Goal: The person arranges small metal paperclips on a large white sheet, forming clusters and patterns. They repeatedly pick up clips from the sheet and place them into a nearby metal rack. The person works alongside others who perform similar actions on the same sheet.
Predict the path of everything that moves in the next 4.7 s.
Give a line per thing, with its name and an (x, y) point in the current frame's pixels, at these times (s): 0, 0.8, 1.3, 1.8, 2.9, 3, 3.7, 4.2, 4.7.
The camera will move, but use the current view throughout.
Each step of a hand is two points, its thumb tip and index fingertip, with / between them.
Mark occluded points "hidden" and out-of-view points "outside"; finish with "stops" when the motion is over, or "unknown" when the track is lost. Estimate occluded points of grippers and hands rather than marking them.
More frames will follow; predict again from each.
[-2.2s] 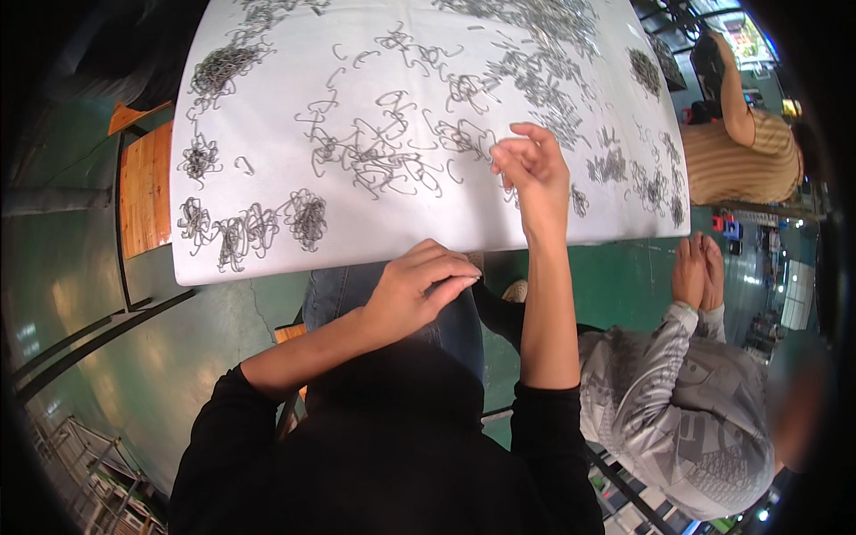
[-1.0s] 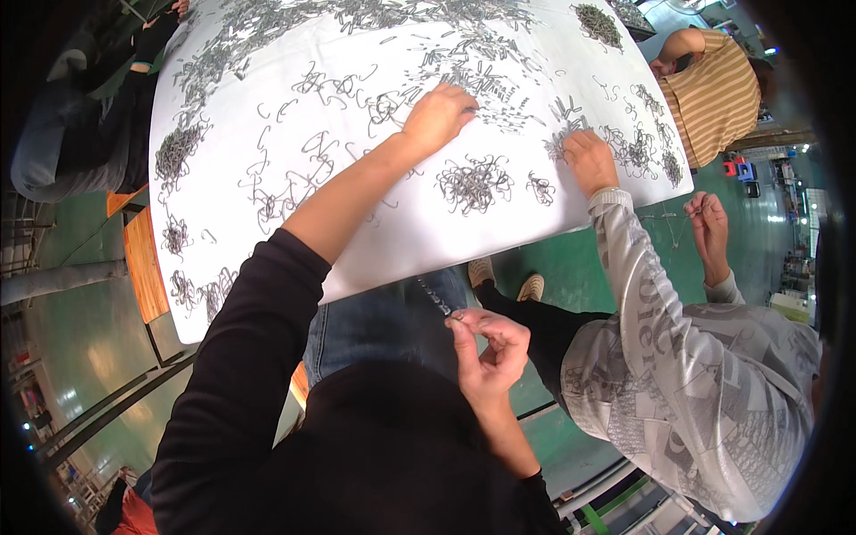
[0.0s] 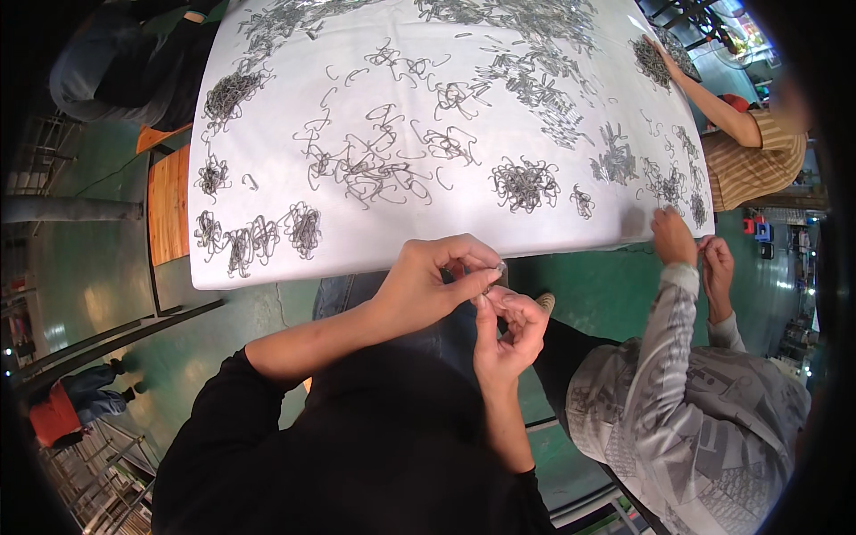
strand of linked metal clips: (484, 289) (473, 279) (461, 285) (461, 281) (473, 285) (477, 287) (478, 277) (475, 272) (470, 273)
curved metal wire hook: hidden hidden (440, 109) (474, 124) hidden hidden hidden hidden hidden
small flat metal clip: hidden hidden hidden hidden hidden hidden (523, 130) (484, 260) (475, 256)
left hand: (490, 279)/(493, 267) (459, 286)/(464, 272) (452, 292)/(455, 281) (450, 285)/(452, 274) (495, 176)/(501, 164) (503, 162)/(508, 151) (514, 140)/(519, 133) (473, 268)/(480, 252) (465, 267)/(469, 255)
right hand: (482, 299)/(506, 297) (479, 275)/(493, 272) (435, 115)/(452, 121) (477, 132)/(475, 135) (498, 303)/(502, 298) (499, 304)/(502, 299) (495, 292)/(499, 290) (475, 282)/(478, 280) (466, 279)/(470, 277)

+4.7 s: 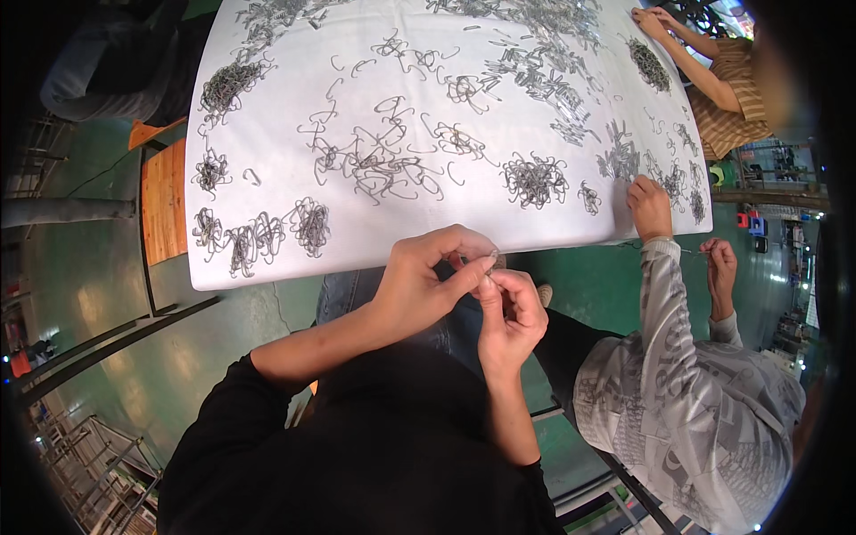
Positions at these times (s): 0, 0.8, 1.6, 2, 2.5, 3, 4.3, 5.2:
strand of linked metal clips: (487, 272) (485, 273) (482, 267) (496, 275) (487, 278) (479, 278) (488, 295) (485, 291)
curved metal wire hook: hidden hidden (498, 195) (510, 265) hidden hidden hidden hidden
left hand: (483, 266)/(486, 254) (477, 280)/(480, 269) (472, 272)/(476, 261) (478, 278)/(488, 260) (488, 109)/(490, 101) (499, 128)/(499, 122) (478, 299)/(484, 286) (476, 297)/(478, 288)
right hand: (482, 278)/(486, 276) (468, 100)/(470, 101) (500, 197)/(515, 186) (515, 279)/(543, 277) (507, 304)/(538, 315) (492, 295)/(517, 303) (495, 160)/(478, 146) (488, 129)/(471, 124)

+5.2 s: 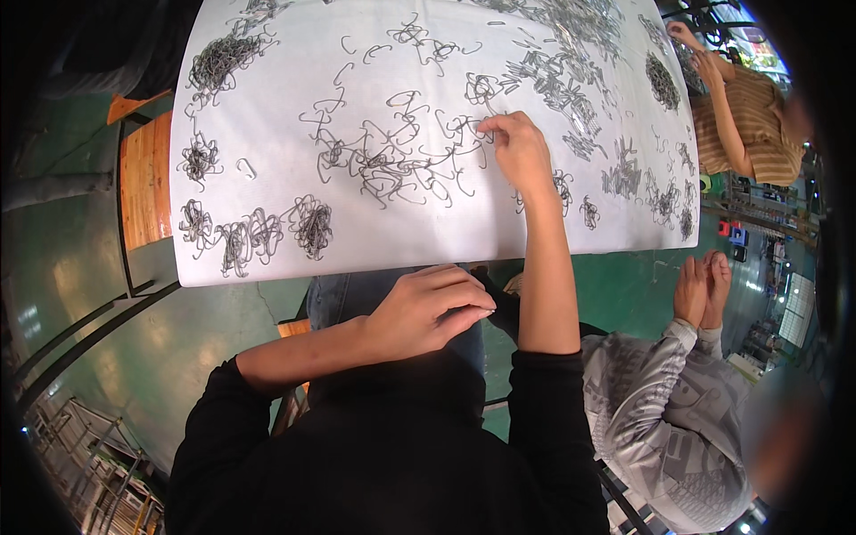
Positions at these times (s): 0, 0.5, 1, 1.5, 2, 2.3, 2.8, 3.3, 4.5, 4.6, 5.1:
right hand: (500, 133)/(484, 126) (483, 135)/(481, 130) (482, 146)/(482, 139) (467, 139)/(472, 124) (469, 76)/(473, 76) (478, 97)/(488, 96) (504, 123)/(512, 122) (553, 146)/(553, 148) (462, 167)/(469, 146) (446, 119)/(455, 93) (449, 80)/(450, 70)

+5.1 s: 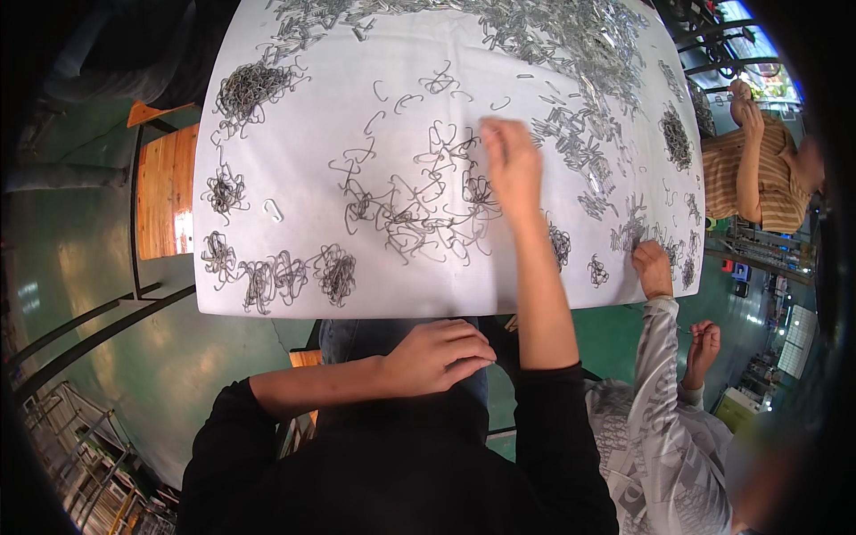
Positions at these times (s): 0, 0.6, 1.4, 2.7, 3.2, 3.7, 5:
strand of linked metal clips: (494, 360) (486, 353) (484, 361) (483, 357) (476, 348) (479, 351) (493, 365)
right hand: (476, 137)/(477, 125) (483, 128)/(471, 116) (492, 127)/(497, 122) (422, 113)/(418, 99) (415, 71)/(416, 69) (421, 85)/(424, 86) (506, 171)/(492, 154)

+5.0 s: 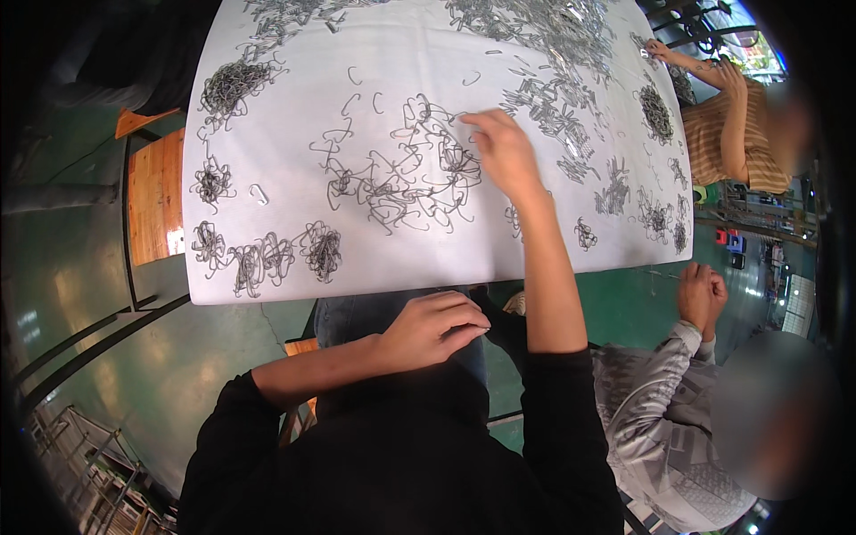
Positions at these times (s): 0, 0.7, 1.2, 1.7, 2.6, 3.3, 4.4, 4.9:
strand of linked metal clips: (487, 329) (481, 326) (479, 319) (492, 313) (516, 308) (510, 311) (511, 330) (513, 330)
curved metal wire hook: hidden hidden (447, 128) (530, 265) hidden hidden hidden hidden
small flat metal clip: hidden hidden hidden hidden hidden (497, 100) (524, 318) hidden
left hand: (479, 333)/(483, 326) (472, 332)/(476, 323) (472, 325)/(474, 317) (482, 315)/(489, 307) (498, 153)/(498, 147) (479, 117)/(491, 108) (514, 327)/(518, 318) (497, 337)/(506, 330)
right hand: (481, 141)/(467, 126) (440, 117)/(431, 110) (445, 139)/(447, 138) (523, 285)/(546, 256) (522, 324)/(552, 334) (512, 321)/(537, 329) (495, 330)/(517, 340) (524, 300)/(534, 296)

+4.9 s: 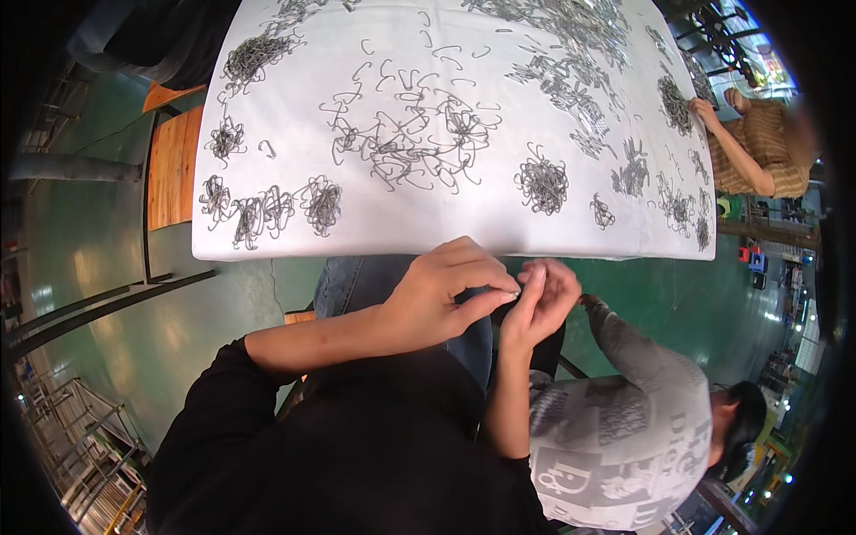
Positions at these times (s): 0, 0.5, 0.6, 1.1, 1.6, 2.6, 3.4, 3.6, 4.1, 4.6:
strand of linked metal clips: (518, 290) (493, 300) (491, 301) (494, 301) (492, 296) hidden hidden hidden hidden hidden
left hand: (500, 298)/(509, 289) (479, 305)/(486, 295) (478, 306)/(484, 297) (484, 306)/(486, 299) (480, 303)/(482, 296) (474, 305)/(476, 297) (486, 311)/(489, 303) (504, 302)/(502, 298) (508, 304)/(507, 299) (496, 319)/(498, 309)
right hand: (534, 269)/(545, 264) (491, 133)/(471, 111) (480, 123)/(455, 105) (476, 123)/(446, 116) (461, 116)/(435, 110) (403, 99)/(403, 98) (432, 90)/(426, 82) (441, 93)/(442, 86) (548, 154)/(557, 156) (426, 68)/(424, 64)

